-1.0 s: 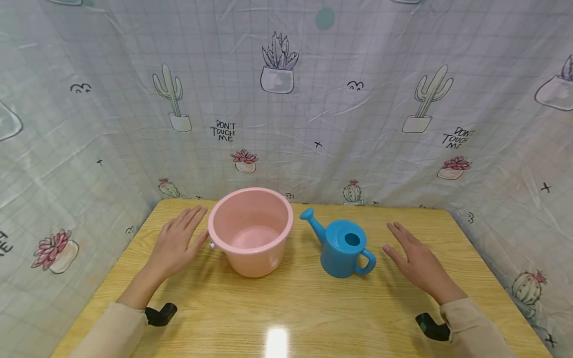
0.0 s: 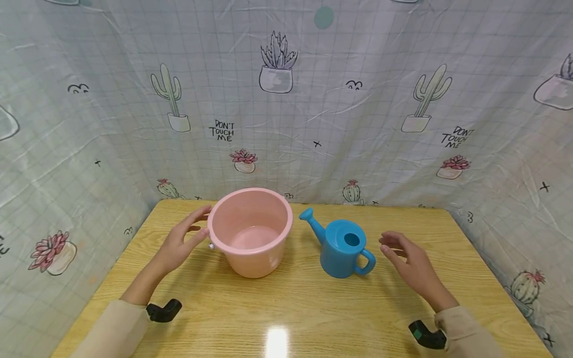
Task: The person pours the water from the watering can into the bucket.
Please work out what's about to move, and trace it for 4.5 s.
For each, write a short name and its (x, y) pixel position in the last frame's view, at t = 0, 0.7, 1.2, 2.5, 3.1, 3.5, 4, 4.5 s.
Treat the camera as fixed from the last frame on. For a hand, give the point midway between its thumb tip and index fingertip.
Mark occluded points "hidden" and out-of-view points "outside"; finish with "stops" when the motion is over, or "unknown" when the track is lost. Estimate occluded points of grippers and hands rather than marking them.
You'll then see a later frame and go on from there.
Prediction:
right hand: (380, 242) (372, 244) (369, 245) (362, 254) (361, 254) (362, 254) stops

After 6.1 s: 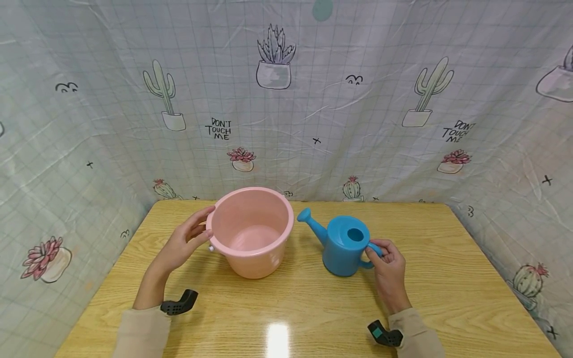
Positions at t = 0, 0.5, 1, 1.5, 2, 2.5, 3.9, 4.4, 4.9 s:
right hand: (367, 245) (371, 242) (374, 240) (376, 238) (376, 237) (373, 234) (366, 234) (367, 232) (367, 228)

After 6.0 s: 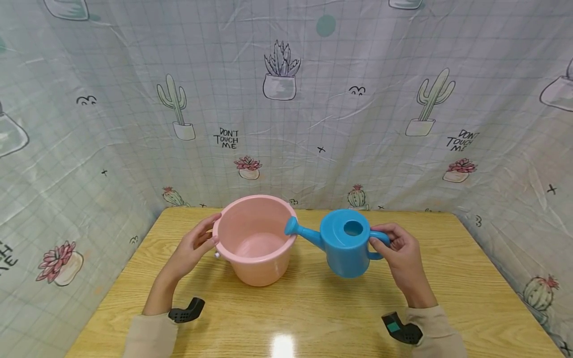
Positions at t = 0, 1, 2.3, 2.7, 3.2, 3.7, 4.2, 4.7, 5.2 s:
right hand: (370, 235) (368, 228) stops

